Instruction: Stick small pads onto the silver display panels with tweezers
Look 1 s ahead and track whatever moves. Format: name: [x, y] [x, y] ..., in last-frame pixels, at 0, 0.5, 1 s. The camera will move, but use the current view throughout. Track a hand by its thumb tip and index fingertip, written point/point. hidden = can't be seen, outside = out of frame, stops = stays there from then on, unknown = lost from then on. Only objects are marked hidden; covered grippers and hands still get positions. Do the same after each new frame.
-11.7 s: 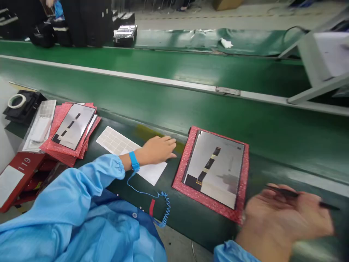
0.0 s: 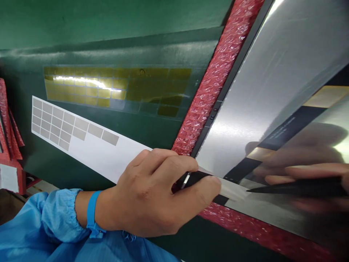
left hand: [195, 188]/[216, 181] [193, 188]/[213, 181] [208, 212]/[204, 182]

